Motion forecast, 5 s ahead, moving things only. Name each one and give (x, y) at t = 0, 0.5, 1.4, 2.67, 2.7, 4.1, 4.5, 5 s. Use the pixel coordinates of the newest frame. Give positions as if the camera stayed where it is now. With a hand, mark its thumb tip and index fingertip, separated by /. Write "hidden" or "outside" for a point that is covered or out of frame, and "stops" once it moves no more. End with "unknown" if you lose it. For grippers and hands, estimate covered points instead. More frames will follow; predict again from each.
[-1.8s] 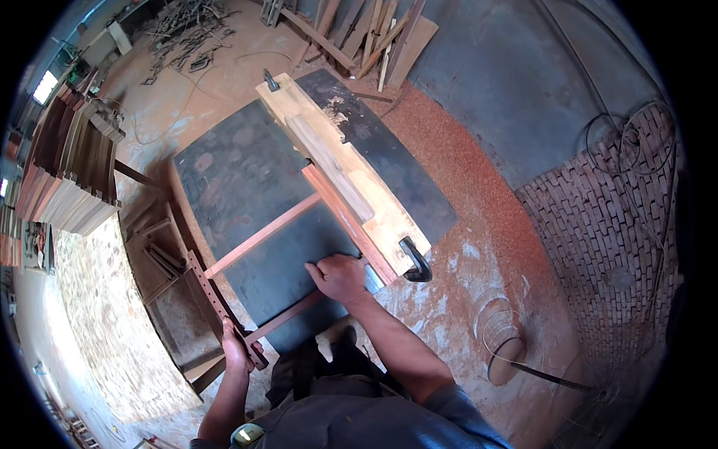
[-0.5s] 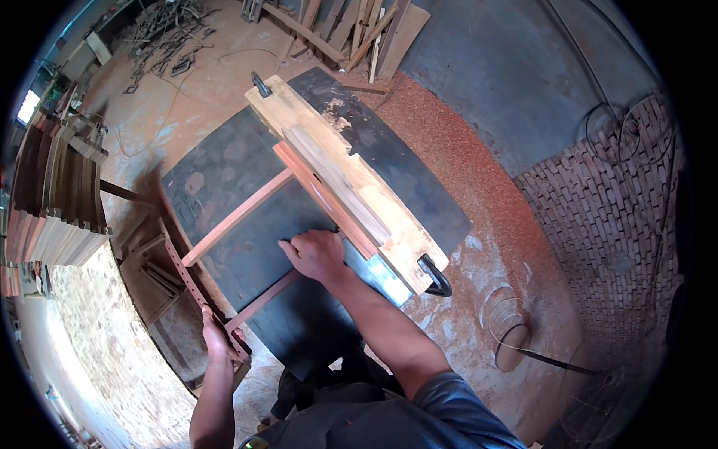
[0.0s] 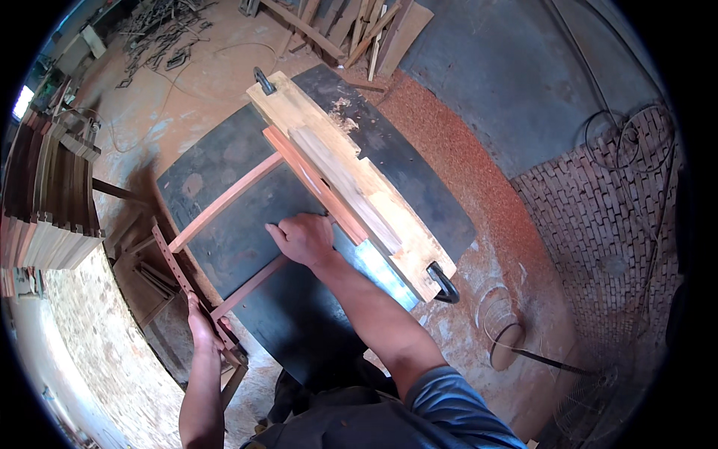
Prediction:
reddish wooden chair-back frame: (249, 233) (237, 214) (212, 187) outside outside outside outside outside
left hand: (188, 291)/(210, 298) (177, 272)/(196, 281) (160, 239)/(181, 249) outside outside outside outside outside
right hand: (271, 228)/(291, 237) (256, 208)/(275, 217) (233, 175)/(251, 184) outside outside (340, 447)/(334, 439) (343, 446)/(337, 439) (353, 437)/(350, 432)

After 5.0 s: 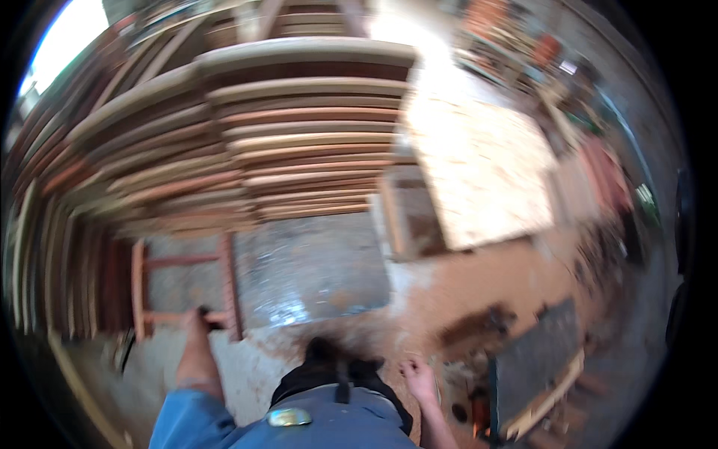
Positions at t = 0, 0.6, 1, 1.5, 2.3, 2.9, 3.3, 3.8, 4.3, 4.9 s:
reddish wooden chair-back frame: (609, 174) (609, 174) (609, 174) (609, 174) (607, 176) (587, 213) (547, 292) (490, 357) (502, 367) (507, 363)
left hand: (197, 304)/(202, 306) (294, 297)/(282, 287) (498, 254)/(502, 246) (588, 174)/(598, 166) (601, 184)/(605, 179) (583, 254)/(586, 247) (567, 235)/(583, 218) (481, 304)/(477, 301) (497, 322)/(486, 324) (499, 314)/(482, 325)
right hand: (404, 364)/(405, 361) (447, 359)/(447, 353) (487, 363)/(488, 359) (513, 347)/(508, 349) (548, 313)/(545, 318) (586, 258)/(583, 250) (560, 344)/(555, 338) (528, 394)/(518, 393) (507, 390)/(502, 395) (516, 386)/(508, 395)

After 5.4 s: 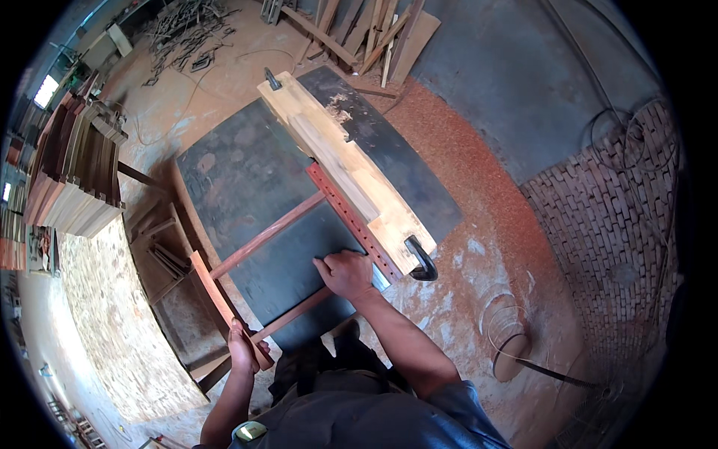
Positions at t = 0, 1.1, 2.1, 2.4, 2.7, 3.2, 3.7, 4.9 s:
reddish wooden chair-back frame: (289, 264) (267, 226) (246, 191) (240, 182) (236, 175) (226, 162) (185, 154) (302, 287)
left hand: (232, 319)/(247, 328) (210, 288)/(230, 298) (190, 248)/(204, 259) (184, 238)/(201, 247) (181, 230)/(194, 241) (175, 214)/(187, 224) (117, 207)/(138, 203) (234, 320)/(250, 325)
right hand: (317, 261)/(334, 271) (292, 228)/(308, 237) (265, 188)/(278, 197) (259, 180)/(271, 187) (254, 171)/(266, 179) (245, 154)/(258, 162) (196, 195)/(198, 179) (324, 288)/(337, 291)

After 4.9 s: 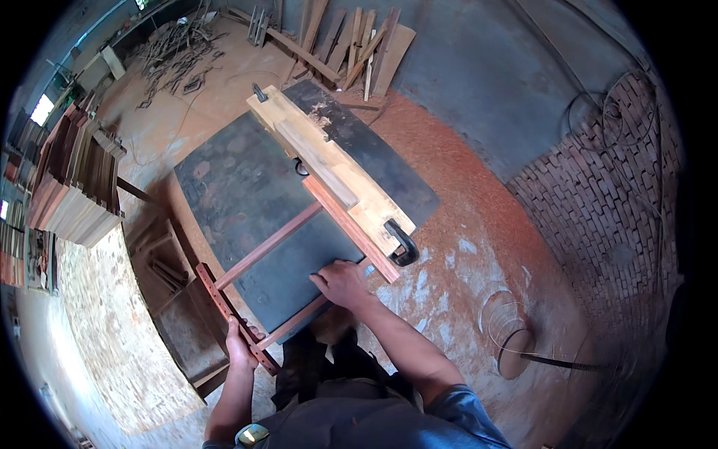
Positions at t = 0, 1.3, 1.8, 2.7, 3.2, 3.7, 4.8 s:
reddish wooden chair-back frame: (292, 275) (273, 248) (266, 241) (253, 222) (245, 207) (237, 196) (217, 175)
left hand: (229, 316)/(244, 322) (215, 289)/(229, 297) (204, 281)/(226, 286) (198, 263)/(208, 271) (189, 250)/(196, 256) (181, 236)/(187, 241) (176, 210)/(181, 221)
right hand: (313, 277)/(326, 281) (294, 241)/(311, 251) (288, 230)/(304, 239) (270, 216)/(286, 225) (256, 201)/(271, 209) (248, 189)/(261, 197) (229, 168)/(240, 173)

